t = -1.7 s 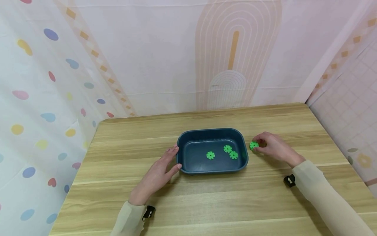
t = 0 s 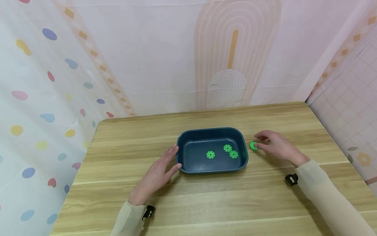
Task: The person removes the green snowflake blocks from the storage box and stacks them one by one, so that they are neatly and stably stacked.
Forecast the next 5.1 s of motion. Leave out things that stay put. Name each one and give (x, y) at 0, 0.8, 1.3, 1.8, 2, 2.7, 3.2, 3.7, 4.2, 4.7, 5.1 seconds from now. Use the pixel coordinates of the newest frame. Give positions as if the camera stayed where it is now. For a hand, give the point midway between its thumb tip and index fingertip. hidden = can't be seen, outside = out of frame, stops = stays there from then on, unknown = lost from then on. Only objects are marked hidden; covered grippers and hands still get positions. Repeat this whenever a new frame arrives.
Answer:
right hand: (245, 141) (237, 138) (219, 148) (210, 150) (207, 150) (202, 152) (200, 154) stops

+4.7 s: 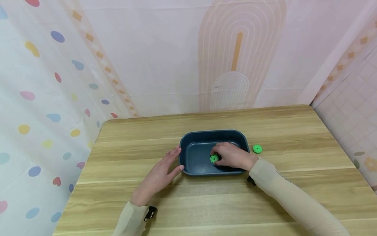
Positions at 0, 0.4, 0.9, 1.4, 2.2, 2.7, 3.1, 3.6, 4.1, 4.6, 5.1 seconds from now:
green snowflake block: (214, 159) (214, 158) (214, 155) (216, 153) (222, 150) (229, 148) (235, 146) (240, 144) (247, 144) (254, 142) (257, 142)
right hand: (204, 159) (203, 159) (204, 156) (205, 154) (211, 151) (218, 149) (224, 147) (230, 145) (236, 144) (243, 143) (247, 143)

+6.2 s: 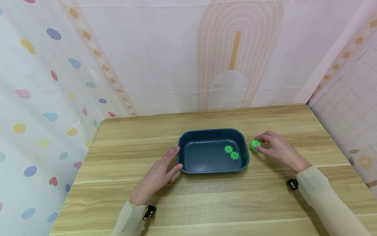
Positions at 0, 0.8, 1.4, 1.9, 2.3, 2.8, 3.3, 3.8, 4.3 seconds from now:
right hand: (245, 144) (245, 145) (245, 146) (245, 146) (245, 146) (245, 145) (244, 142) (234, 145) (217, 152)

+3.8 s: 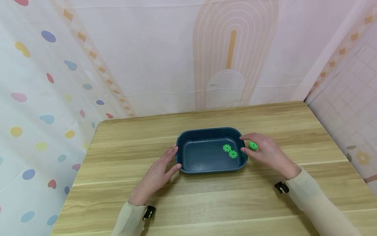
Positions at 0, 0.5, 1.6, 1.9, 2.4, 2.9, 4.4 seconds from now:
green snowflake block: (227, 148) (227, 148) (217, 151) stops
right hand: (232, 143) (216, 151) (203, 152) (204, 149) (207, 149) (207, 152) (204, 150)

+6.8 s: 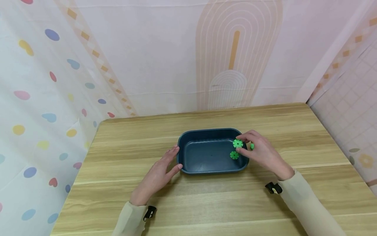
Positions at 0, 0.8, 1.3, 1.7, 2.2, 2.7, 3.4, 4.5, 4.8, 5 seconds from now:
green snowflake block: (238, 144) (250, 143) (256, 142) (257, 142) (257, 143) (256, 144) stops
right hand: (228, 144) (240, 142) (245, 142) (247, 142) (247, 143) (246, 145) (245, 146) (245, 146) (247, 144) (247, 140)

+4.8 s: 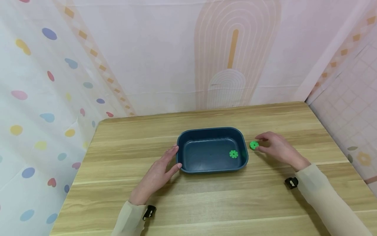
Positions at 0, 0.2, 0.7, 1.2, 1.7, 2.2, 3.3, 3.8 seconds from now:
green snowflake block: (234, 154) (234, 154) (234, 154) (234, 154) hidden hidden (218, 151) (217, 151)
right hand: (246, 143) (246, 139) (237, 142) (220, 151) (211, 156) (207, 155) (207, 150) (209, 151)

